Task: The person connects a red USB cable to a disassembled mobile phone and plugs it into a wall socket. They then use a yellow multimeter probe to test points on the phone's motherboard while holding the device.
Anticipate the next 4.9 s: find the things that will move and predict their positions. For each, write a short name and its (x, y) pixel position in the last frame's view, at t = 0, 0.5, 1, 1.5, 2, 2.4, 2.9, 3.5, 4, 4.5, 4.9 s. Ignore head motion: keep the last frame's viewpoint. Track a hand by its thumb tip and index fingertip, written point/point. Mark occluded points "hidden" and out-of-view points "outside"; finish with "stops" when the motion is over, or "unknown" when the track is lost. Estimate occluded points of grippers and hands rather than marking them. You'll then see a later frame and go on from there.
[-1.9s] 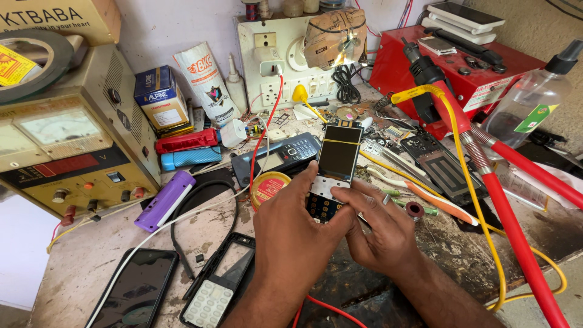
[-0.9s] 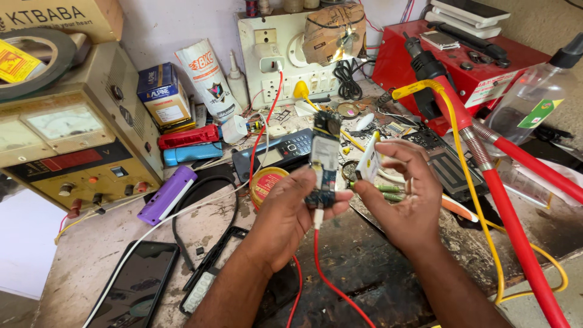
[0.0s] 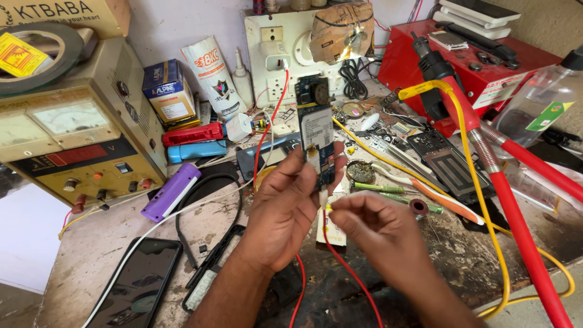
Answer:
phone motherboard with screen: (317, 135) (301, 162) (309, 164) (306, 176) (303, 177) (304, 182) (308, 186) (307, 186) (313, 191) (340, 212) (340, 215)
red USB cable: (351, 271) (381, 209) (392, 217) (394, 249) stops
yellow soldering iron: (412, 91) (412, 91) (412, 91) (412, 91) (453, 87) (434, 147) (451, 158) (446, 223) (440, 232) (484, 243) (483, 243)
left hand: (308, 167)/(320, 143) (322, 184)/(320, 130) (332, 192)/(327, 133) (342, 196)/(324, 151) (338, 191)/(325, 157) (327, 190)/(321, 162) (332, 196)/(327, 165) (327, 191)/(325, 165) (333, 198)/(330, 172) (363, 242)/(359, 212) (361, 250)/(353, 219)
right hand: (339, 215)/(334, 210) (355, 205)/(365, 183) (361, 203)/(372, 187) (405, 121)/(429, 108) (455, 91)/(451, 97) (435, 139)/(442, 142) (458, 160)/(458, 162) (445, 232)/(456, 232) (449, 241)/(453, 235) (512, 264)/(510, 256) (519, 271)/(501, 263)

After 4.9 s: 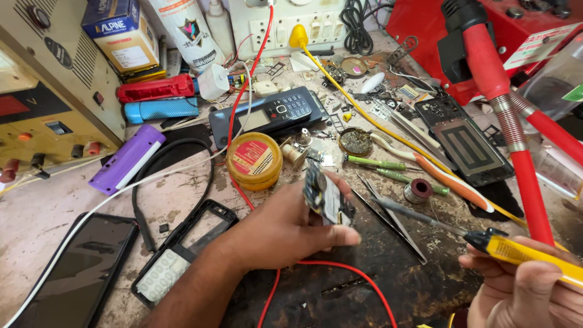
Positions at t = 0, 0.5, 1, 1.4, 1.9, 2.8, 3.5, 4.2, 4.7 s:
phone motherboard with screen: (327, 197) (332, 216) (326, 198) (334, 205) (357, 201) (333, 251) stops
yellow soldering iron: (515, 251) (490, 255) (512, 251) (435, 215) (403, 210) (464, 141) (440, 139) (467, 238) (455, 244)
left hand: (350, 242)/(343, 203) (348, 256)/(348, 209) (355, 214)/(340, 162) (368, 214)/(348, 155) (349, 231)/(332, 151) (339, 220)/(343, 194) (329, 222)/(331, 196) stops
right hand: (540, 275)/(515, 261) (519, 257)/(507, 266) (541, 286)/(525, 263) (398, 236)/(415, 206) (346, 239)/(380, 202) (460, 138)/(469, 130) (439, 135)/(445, 132) (505, 248)/(485, 246) (482, 244)/(474, 252)

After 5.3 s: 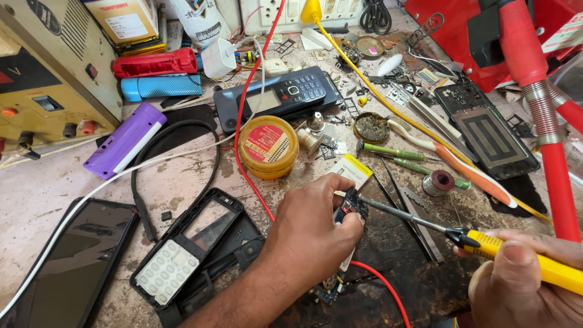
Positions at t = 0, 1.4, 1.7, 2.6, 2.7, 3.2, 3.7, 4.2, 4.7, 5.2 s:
yellow soldering iron: (494, 248) (497, 242) (519, 245) (431, 313) (429, 310) (424, 310) (419, 307) (428, 309) (508, 260) (504, 246)
right hand: (518, 259)/(510, 252) (520, 250)/(508, 247) (559, 259)/(525, 249) (444, 327)/(451, 304) (437, 323)/(448, 304) outside/(442, 312) (422, 324)/(433, 307) outside/(431, 318) (510, 274)/(520, 265) (516, 250)/(508, 249)

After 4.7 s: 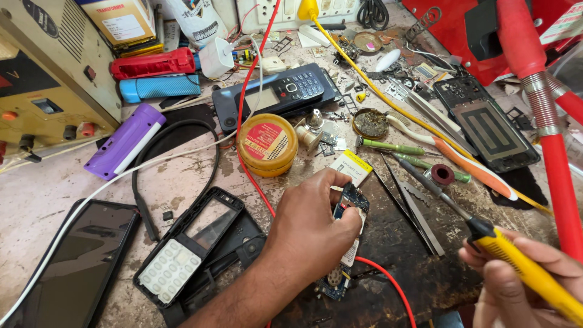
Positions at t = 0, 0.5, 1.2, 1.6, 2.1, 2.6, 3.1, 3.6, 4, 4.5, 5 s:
yellow soldering iron: (506, 251) (500, 238) (492, 237) (493, 226) (496, 231) (493, 233) (490, 235) (489, 234) (490, 238) (491, 237) (498, 236)
right hand: (507, 265)/(518, 257) (512, 241)/(505, 241) (498, 239)/(499, 240) (497, 225)/(501, 229) (507, 234)/(504, 236) (496, 235)/(497, 241) (492, 235)/(496, 235) (493, 237)/(504, 236) (492, 237)/(492, 240) (495, 234)/(497, 238) (507, 240)/(503, 242)

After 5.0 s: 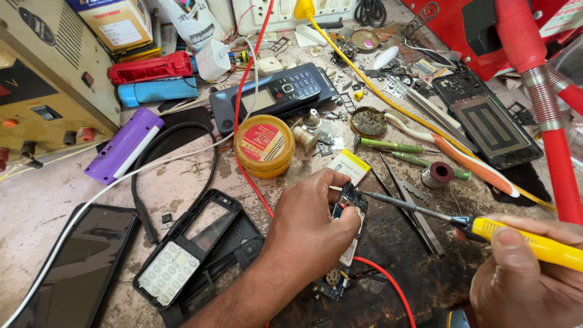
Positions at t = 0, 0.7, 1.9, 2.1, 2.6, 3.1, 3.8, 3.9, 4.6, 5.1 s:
right hand: (508, 237)/(504, 239) (497, 235)/(501, 240) (499, 237)/(506, 244) (494, 236)/(503, 241) (495, 237)/(504, 241) (494, 224)/(505, 229) (500, 237)/(508, 242) (498, 237)/(506, 242) (495, 232)/(501, 239) (510, 237)/(515, 245)

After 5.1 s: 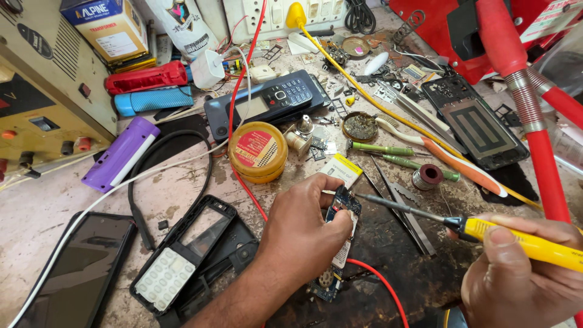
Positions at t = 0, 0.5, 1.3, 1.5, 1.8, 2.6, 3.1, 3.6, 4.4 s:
yellow soldering iron: (492, 233) (481, 235) (482, 237) (498, 237) (570, 265) outside (567, 269) (483, 256) (473, 243)
right hand: (497, 234)/(502, 241) (483, 232)/(490, 238) (486, 233)/(491, 240) (507, 245)/(502, 246) (569, 266)/(548, 259) outside/(574, 281) (563, 267)/(551, 265) (490, 260)/(500, 261) (475, 239)/(484, 244)

